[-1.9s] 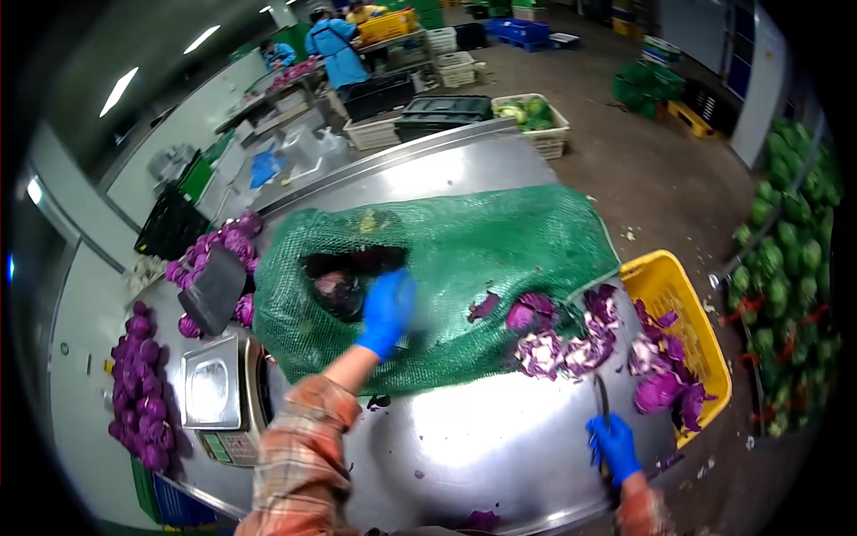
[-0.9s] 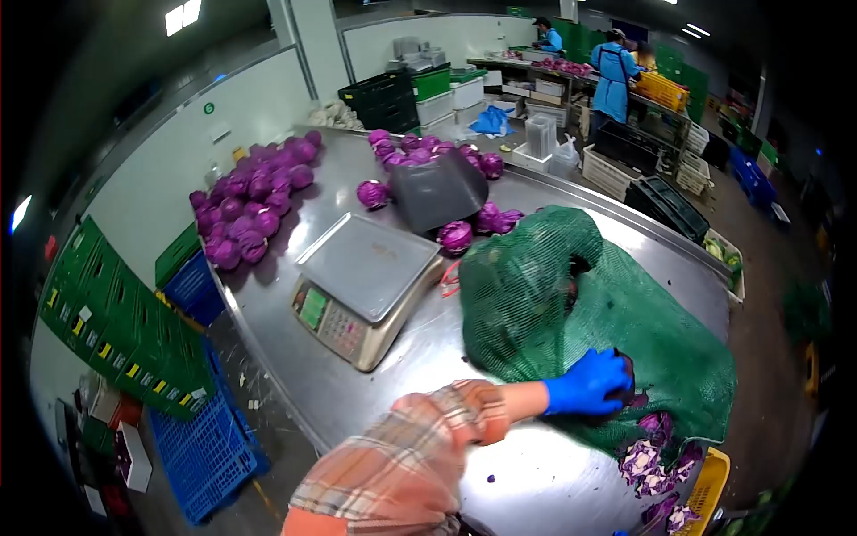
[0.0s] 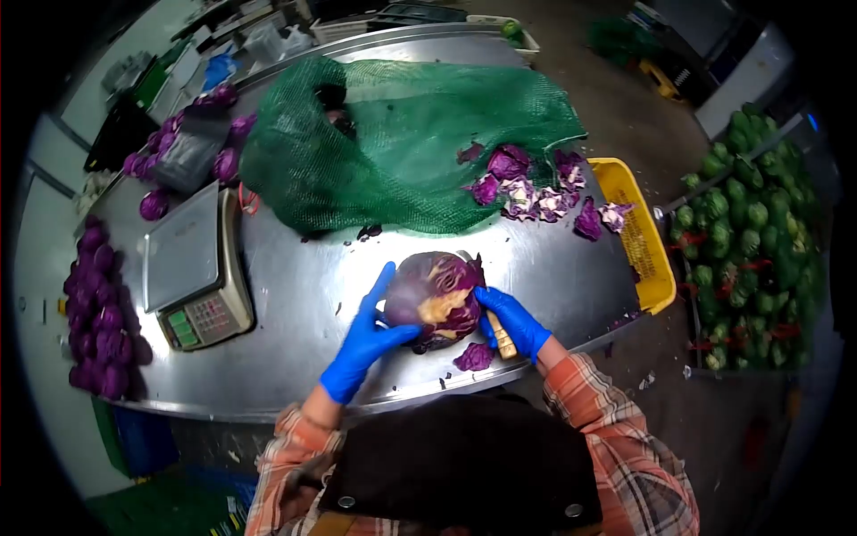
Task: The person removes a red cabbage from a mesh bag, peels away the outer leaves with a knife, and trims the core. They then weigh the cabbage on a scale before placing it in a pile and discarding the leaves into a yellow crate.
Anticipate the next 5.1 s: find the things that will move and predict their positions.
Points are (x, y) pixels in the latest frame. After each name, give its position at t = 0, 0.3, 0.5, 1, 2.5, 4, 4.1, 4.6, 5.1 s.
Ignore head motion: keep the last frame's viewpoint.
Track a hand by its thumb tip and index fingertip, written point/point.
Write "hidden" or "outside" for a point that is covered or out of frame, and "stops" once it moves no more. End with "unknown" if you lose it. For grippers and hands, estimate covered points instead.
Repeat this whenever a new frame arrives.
curved knife: (490, 311) (512, 281) (494, 307) (487, 323) (499, 289) (500, 269) (510, 281) (488, 289) (484, 280)
large red cabbage: (433, 300) (447, 318) (454, 314) (453, 307) (431, 324) (455, 319) (453, 317) (460, 310) (450, 315)
left hand: (418, 331)/(391, 268) (453, 341)/(402, 288) (465, 328)/(405, 286) (466, 317)/(410, 284) (417, 339)/(384, 313) (446, 322)/(394, 285) (444, 320)/(406, 282) (464, 319)/(417, 291) (440, 333)/(404, 305)
right hand: (478, 287)/(474, 302) (503, 298)/(502, 283) (505, 328)/(496, 301) (490, 335)/(492, 321) (494, 306)/(490, 305) (494, 288)/(486, 285) (501, 301)/(491, 292) (490, 309)/(490, 274) (475, 269)/(475, 264)

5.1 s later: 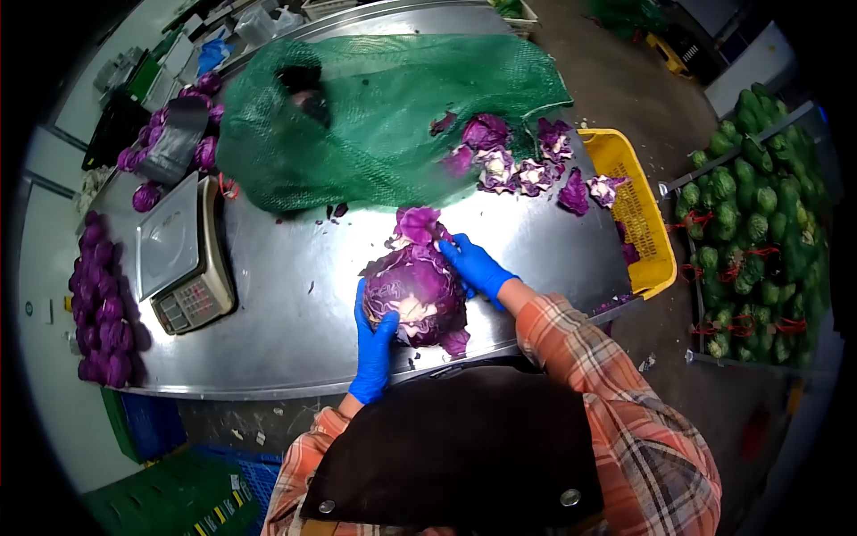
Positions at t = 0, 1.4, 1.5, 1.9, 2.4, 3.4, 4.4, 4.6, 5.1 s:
curved knife: (453, 257) (477, 278) (474, 275) (480, 251) (526, 271) (506, 275) (476, 260) (481, 257) hidden
large red cabbage: (411, 295) (440, 289) (442, 284) (463, 274) (454, 283) (476, 259) (426, 298) (430, 299) (427, 286)
left hand: (398, 314)/(365, 285) (455, 308)/(405, 257) (457, 304)/(410, 256) (464, 286)/(439, 245) (451, 301)/(416, 257) (444, 251)/(436, 231) (416, 314)/(382, 298) (438, 315)/(385, 294) (439, 299)/(372, 283)
right hand: (440, 246)/(445, 240) (477, 291)/(482, 259) (476, 286)/(481, 260) (486, 257)/(483, 265) (512, 300)/(511, 273) (514, 287)/(515, 276) (470, 267)/(474, 278) (481, 265)/(487, 285) (465, 286)/(463, 255)

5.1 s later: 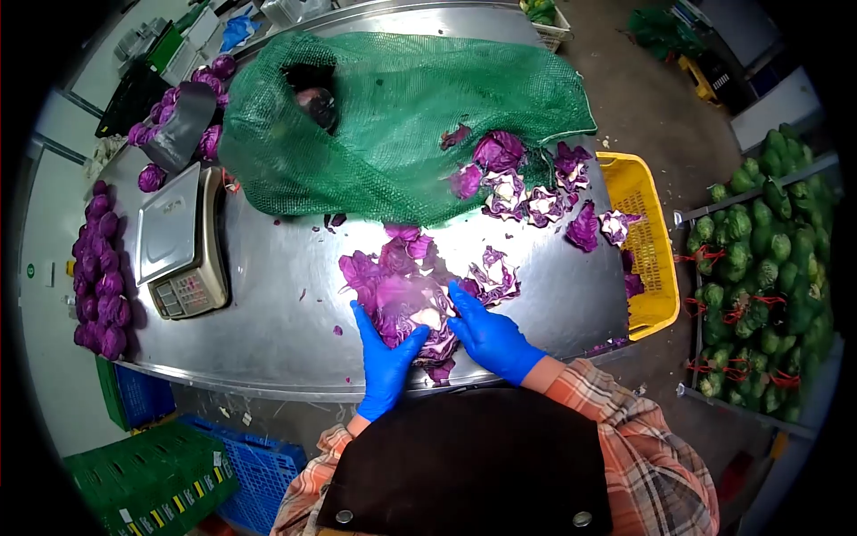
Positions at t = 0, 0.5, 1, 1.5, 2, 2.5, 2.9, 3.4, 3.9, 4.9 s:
curved knife: hidden hidden hidden (585, 277) (662, 255) (593, 244) (510, 211) (629, 261) (551, 253) (572, 295)
large red cabbage: (415, 316) (413, 316) (403, 340) (545, 291) (624, 254) hidden hidden hidden hidden hidden
small red cabbage: (315, 106) (315, 106) (315, 106) (315, 106) (315, 106) (313, 103) (306, 103) (374, 117) (452, 197) (511, 308)
cabbage core slice: (493, 277) (493, 277) (493, 277) (622, 334) (653, 300) hidden hidden hidden hidden hidden
left hand: (424, 332)/(361, 304) (421, 331)/(372, 285) (403, 349)/(360, 305) (540, 301)/(506, 259) (616, 226)/(604, 193) (326, 106)/(294, 91) (336, 105)/(311, 94) (392, 111)/(364, 88) (471, 186)/(450, 154) (531, 326)/(490, 276)
right hand: (453, 323)/(455, 288) (448, 285)/(450, 289) (451, 307)/(456, 314) (581, 277)/(570, 276) (656, 267)/(648, 271) (600, 256)/(593, 262) (510, 228)/(504, 240) (627, 256)/(621, 266) (544, 268)/(542, 259) (563, 311)/(560, 314)

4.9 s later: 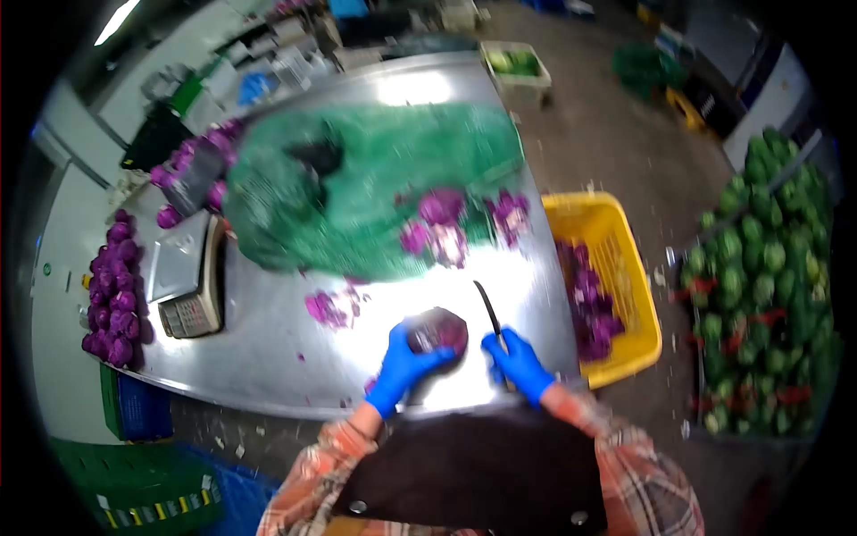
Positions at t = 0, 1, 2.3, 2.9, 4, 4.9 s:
curved knife: (497, 328) (461, 347) (466, 305) (513, 291) hidden (461, 319)
small red cabbage: (437, 340) (428, 344) (445, 333) (422, 356) (436, 351) (419, 371)
left hand: (448, 355)/(417, 311) (447, 352)/(394, 314) (453, 336)/(418, 294) (422, 373)/(394, 329) (437, 360)/(413, 321) (428, 364)/(413, 329)
right hand: (486, 343)/(487, 347) (469, 361)/(466, 349) (474, 325)/(477, 299) (493, 302)/(501, 283) (452, 345)/(453, 316) (463, 340)/(458, 326)

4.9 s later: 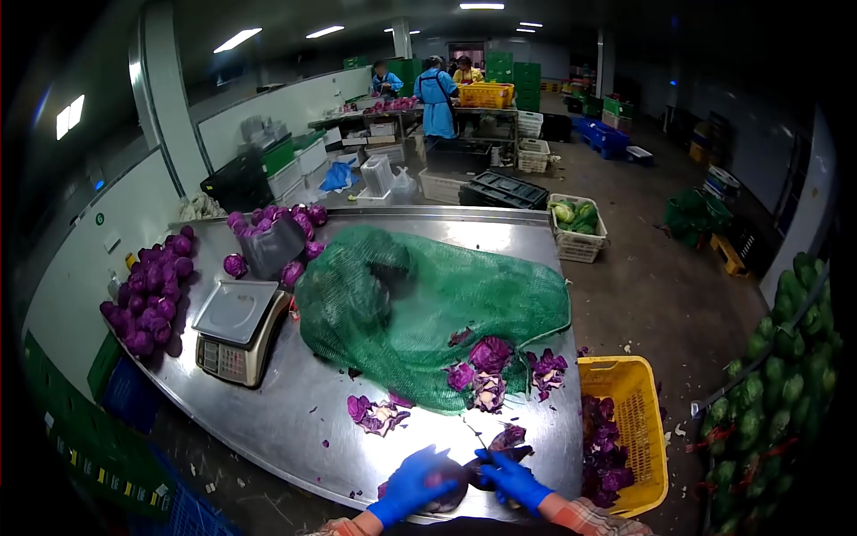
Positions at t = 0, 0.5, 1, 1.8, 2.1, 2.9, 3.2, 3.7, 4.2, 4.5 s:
curved knife: (486, 452) (483, 443) (474, 441) (480, 445) (482, 442) (485, 449) (510, 437) (476, 453) (510, 442) (482, 460)
small red cabbage: (438, 485) (456, 472) (461, 463) (456, 476) (453, 476) (457, 467) (454, 471) (457, 468) (444, 480) (452, 479)
dark outer cabbage leaf: (509, 442) (509, 442) (509, 442) (509, 442) (509, 442) (509, 442) (509, 442) (509, 442) (531, 430) (558, 410)
left hand: (449, 481)/(444, 451) (459, 478)/(432, 441) (471, 465)/(443, 437) (459, 494)/(447, 449) (455, 490)/(439, 446) (464, 478)/(435, 444) (461, 481)/(430, 443) (467, 478)/(436, 446) (451, 495)/(425, 454) (462, 494)/(444, 450)
right hand: (483, 468)/(481, 457) (482, 450)/(476, 440) (480, 455)/(478, 435) (468, 465)/(471, 458) (480, 451)/(479, 450) (479, 460)/(478, 446) (496, 438)/(495, 441) (478, 467)/(482, 447) (484, 464)/(497, 436) (464, 470)/(468, 454)

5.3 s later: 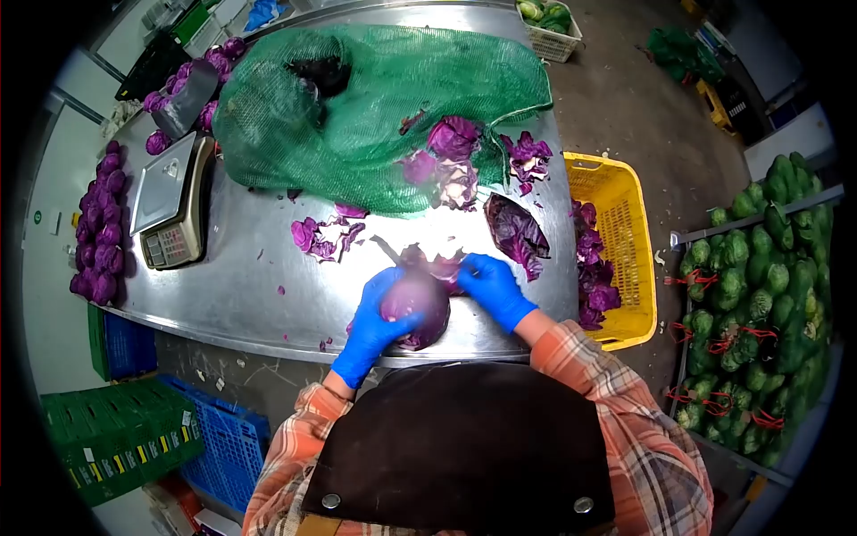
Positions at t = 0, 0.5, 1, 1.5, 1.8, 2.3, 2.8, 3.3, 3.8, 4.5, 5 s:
curved knife: (402, 263) (447, 257) (463, 260) (461, 261) (474, 240) (477, 256) (491, 242) (503, 229) (494, 244) (480, 265) (451, 265)
small red cabbage: (414, 308) (424, 319) (422, 280) (428, 276) (450, 271) (442, 272) (444, 271) (453, 273) (425, 289) (433, 285) (415, 296)
left hand: (420, 321)/(399, 274) (432, 351)/(398, 279) (412, 289)/(385, 260) (465, 301)/(405, 244) (473, 299)/(425, 241) (464, 303)/(414, 240) (474, 299)/(418, 240) (473, 300)/(421, 241) (433, 324)/(397, 255) (454, 294)/(406, 250) (426, 316)/(378, 276)
right hand: (456, 275)/(460, 271) (443, 272)/(448, 264) (457, 276)/(455, 255) (453, 276)/(460, 234) (473, 259)/(472, 254) (472, 274)/(484, 232) (468, 275)/(482, 233) (490, 243)/(489, 249) (464, 267)/(464, 260) (454, 267)/(456, 267) (452, 280)/(456, 252)

